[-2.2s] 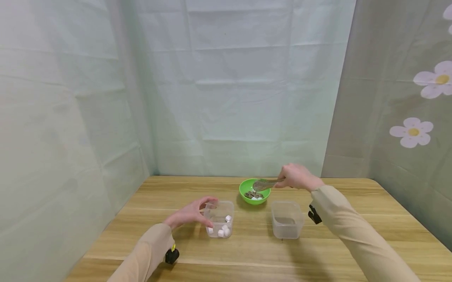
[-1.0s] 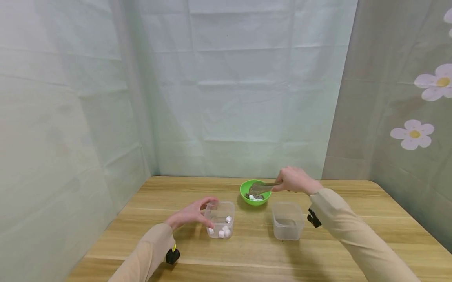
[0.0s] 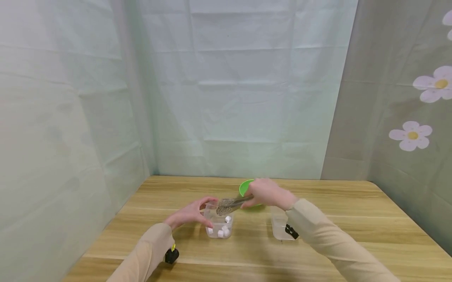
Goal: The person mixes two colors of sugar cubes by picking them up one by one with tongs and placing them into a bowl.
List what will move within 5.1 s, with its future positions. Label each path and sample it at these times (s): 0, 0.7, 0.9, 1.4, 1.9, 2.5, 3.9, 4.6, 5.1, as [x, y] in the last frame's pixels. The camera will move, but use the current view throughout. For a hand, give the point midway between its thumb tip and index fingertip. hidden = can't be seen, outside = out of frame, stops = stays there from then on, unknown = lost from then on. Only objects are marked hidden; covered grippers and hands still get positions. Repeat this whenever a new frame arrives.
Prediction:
metal tongs: [233, 204] [225, 214] [224, 215] [223, 217] [222, 215] [230, 210] [267, 188] stops
white sugar cube: [210, 230] [210, 230] hidden hidden hidden [217, 217] [254, 195] hidden hidden
right hand: [240, 208] [229, 219] [227, 220] [226, 220] [227, 219] [233, 212] [270, 193] stops

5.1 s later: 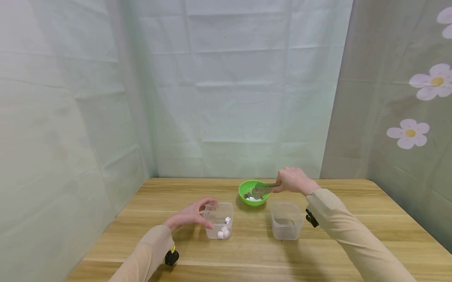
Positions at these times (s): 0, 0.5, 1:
metal tongs: [266, 189] [260, 190] [245, 193]
right hand: [270, 194] [262, 194] [251, 198]

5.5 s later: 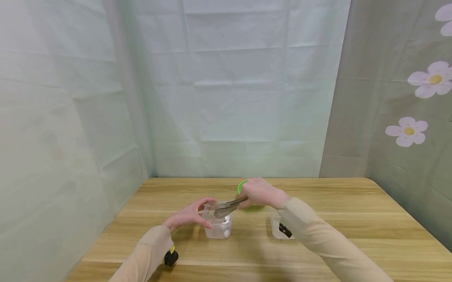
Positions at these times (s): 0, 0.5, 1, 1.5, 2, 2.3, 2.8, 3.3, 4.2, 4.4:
metal tongs: [230, 206] [239, 200] [255, 192] [262, 186] [265, 183] [264, 185] [264, 185] [258, 187] [239, 196] [234, 202]
white sugar cube: [218, 215] [225, 206] [241, 198] [250, 191] [253, 189] hidden hidden hidden hidden hidden
right hand: [233, 209] [242, 205] [259, 197] [270, 190] [270, 186] [270, 189] [270, 187] [264, 192] [244, 201] [241, 206]

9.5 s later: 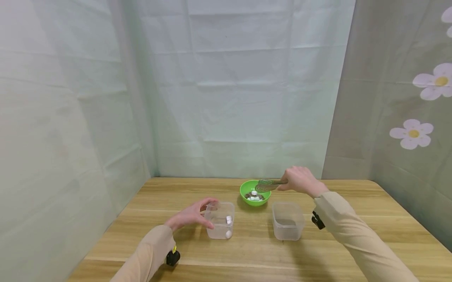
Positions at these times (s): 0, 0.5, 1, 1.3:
metal tongs: [270, 185] [262, 188] [249, 194] [238, 202]
right hand: [274, 191] [265, 193] [253, 200] [244, 206]

